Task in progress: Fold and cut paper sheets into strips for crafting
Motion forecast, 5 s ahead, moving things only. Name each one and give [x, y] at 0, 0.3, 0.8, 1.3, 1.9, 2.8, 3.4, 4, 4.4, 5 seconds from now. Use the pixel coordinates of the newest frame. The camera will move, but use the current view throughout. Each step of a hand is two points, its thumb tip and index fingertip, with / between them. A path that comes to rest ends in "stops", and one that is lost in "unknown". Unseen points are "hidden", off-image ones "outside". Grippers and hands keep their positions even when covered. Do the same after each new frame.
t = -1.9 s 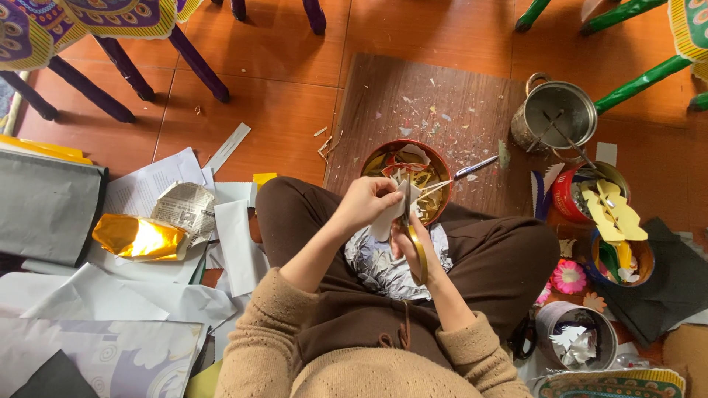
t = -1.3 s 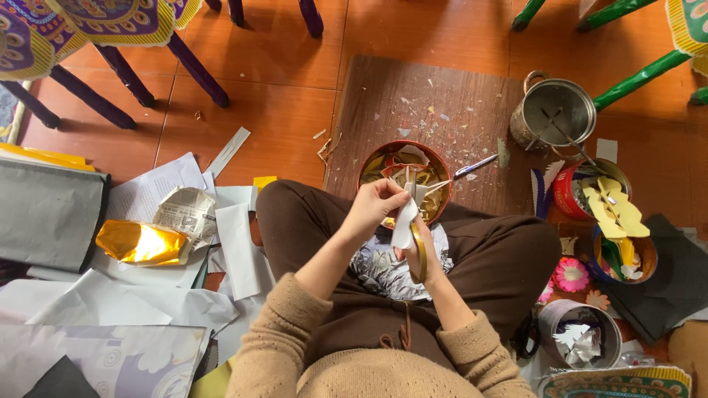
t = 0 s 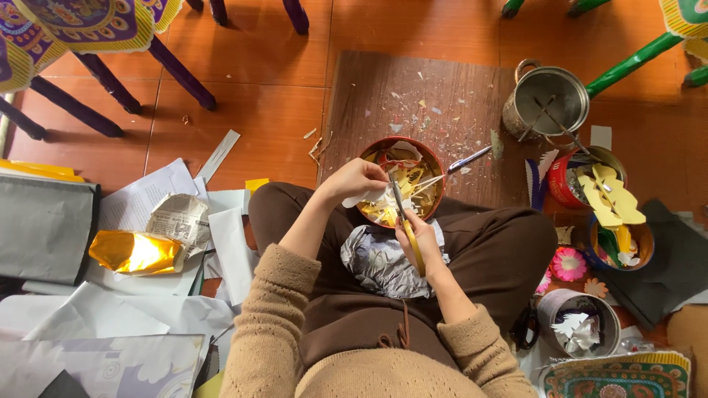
small folded white paper cutout: [365, 193] [367, 192] [384, 196] [386, 197] [381, 197] [391, 186] stops
left hand: [387, 189]/[388, 185] [385, 188]/[383, 185] [391, 180]/[389, 178] [393, 182]/[391, 181] [391, 185]/[387, 184] [400, 184]/[394, 184] [404, 189]/[399, 189] stops

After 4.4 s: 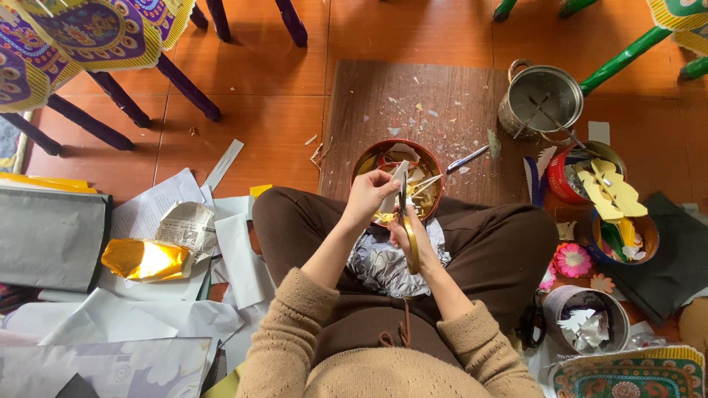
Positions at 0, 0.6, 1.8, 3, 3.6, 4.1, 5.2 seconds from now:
small folded white paper cutout: [394, 186] [393, 186] [403, 166] [411, 170] [415, 166] [409, 165] [411, 158]

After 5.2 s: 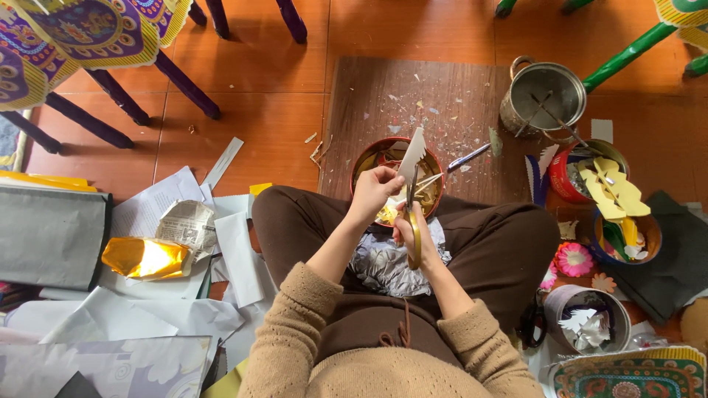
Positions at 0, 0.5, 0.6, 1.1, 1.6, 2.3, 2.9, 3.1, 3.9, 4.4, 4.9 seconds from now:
gold-handled scissors: [412, 214] [413, 214] [413, 214] [410, 216] [409, 216] [411, 213] [412, 215] [414, 215] [410, 215] [425, 171] [401, 198]
small folded white paper cutout: [412, 156] [416, 159] [416, 159] [412, 157] [415, 164] [411, 158] [414, 161] [415, 161] [418, 162] [400, 151] [363, 144]
left hand: [404, 179]/[402, 178] [410, 182]/[407, 184] [410, 182]/[407, 184] [405, 180]/[401, 180] [404, 185]/[400, 184] [408, 183]/[406, 183] [408, 184]/[404, 184] [409, 185]/[406, 184] [406, 185]/[403, 182] [401, 178]/[397, 174] [357, 148]/[356, 149]
right hand: [392, 220]/[394, 211] [400, 219]/[398, 212] [400, 218]/[399, 213] [392, 219]/[392, 211] [395, 221]/[392, 215] [395, 219]/[397, 209] [399, 220]/[399, 214] [401, 219]/[399, 212] [397, 219]/[395, 212] [398, 184]/[404, 165] [383, 204]/[384, 191]

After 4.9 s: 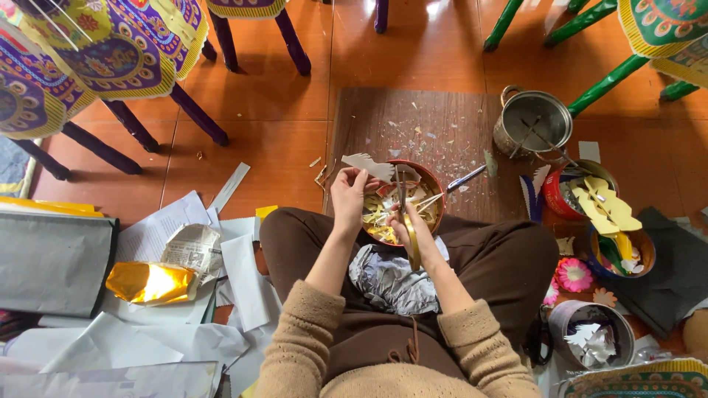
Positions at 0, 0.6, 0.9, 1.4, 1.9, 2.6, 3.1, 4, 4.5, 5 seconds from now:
gold-handled scissors: [406, 218] [406, 223] [405, 224] [407, 222] [413, 227] [410, 228] [409, 227] [449, 245] [464, 221] [489, 229]
small folded white paper cutout: [370, 167] [388, 181] [388, 181] [389, 178] [394, 178] [418, 197] [404, 194] [396, 180] [422, 212] [446, 221]
left hand: [364, 170]/[363, 172] [387, 187]/[383, 189] [386, 185]/[382, 188] [388, 184]/[386, 185] [394, 179]/[391, 173] [401, 189]/[396, 190] [395, 190]/[392, 193] [383, 182]/[382, 176] [411, 205]/[411, 200] [418, 219]/[419, 215]
right hand: [389, 223]/[389, 211] [393, 224]/[392, 217] [390, 228]/[387, 219] [393, 228]/[390, 219] [404, 227]/[402, 219] [402, 229]/[400, 222] [396, 232]/[392, 221] [434, 248]/[428, 243] [438, 229]/[446, 206] [463, 235]/[477, 215]

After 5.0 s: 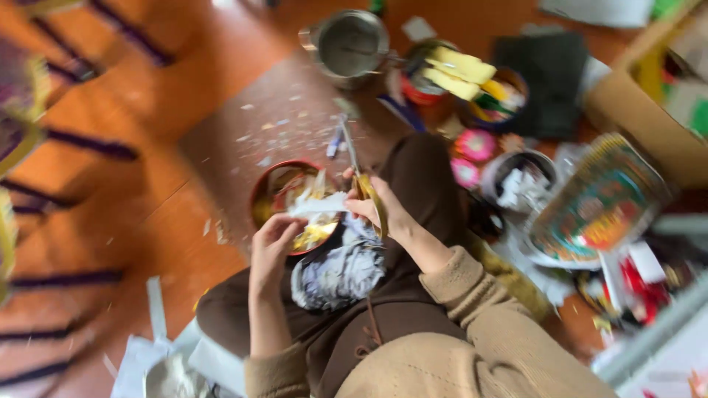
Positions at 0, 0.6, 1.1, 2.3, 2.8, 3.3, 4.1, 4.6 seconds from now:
gold-handled scissors: [362, 182] [562, 191] [540, 178] [534, 178] [533, 176] [420, 149] [340, 197] [349, 198]
small folded white paper cutout: [323, 205] [538, 180] [518, 179] hidden hidden hidden hidden hidden
left hand: [300, 222]/[299, 218] [287, 220]/[289, 218] [285, 225]/[289, 222] [284, 226]/[287, 223] [284, 225]/[286, 223] [218, 253]/[217, 252] [248, 375]/[236, 396] [256, 364]/[249, 371]
right hand: [344, 206]/[344, 178] [583, 183]/[560, 184] [531, 182]/[540, 180] [531, 198]/[551, 176] [517, 181]/[533, 167] [409, 155]/[405, 150] [336, 194]/[327, 194] [331, 206]/[328, 198]

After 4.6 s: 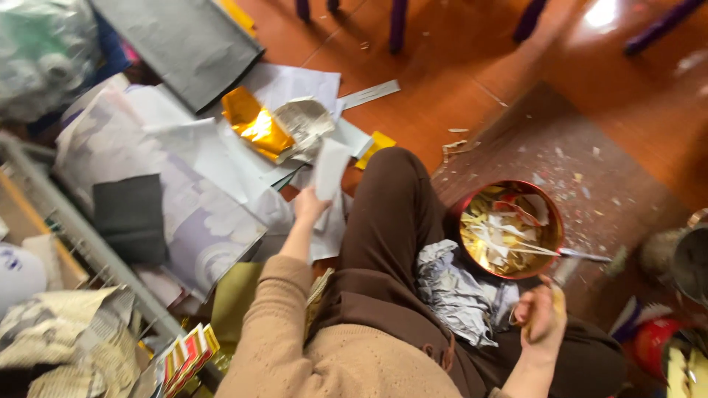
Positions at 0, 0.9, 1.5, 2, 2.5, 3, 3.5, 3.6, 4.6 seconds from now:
gold-handled scissors: [550, 304] [541, 256] stops
long white paper sheet: [330, 171] [483, 218] [495, 246] [501, 255] [493, 278] [487, 233] [495, 216] [492, 224] [470, 287]
left hand: [330, 204]/[321, 196] [452, 263]/[457, 253] [507, 231]/[506, 236] [509, 240]/[506, 249] [520, 290]/[532, 255] [500, 231]/[494, 225] [477, 232]/[471, 228] [475, 234]/[469, 231] [457, 245]/[478, 252]
right hand: [540, 286]/[542, 278] [522, 225]/[538, 203] [538, 245]/[559, 235] [549, 254]/[548, 252] [573, 265]/[569, 263] [504, 233]/[499, 239] [491, 234]/[491, 235] [484, 238]/[484, 238] [489, 265]/[485, 256]

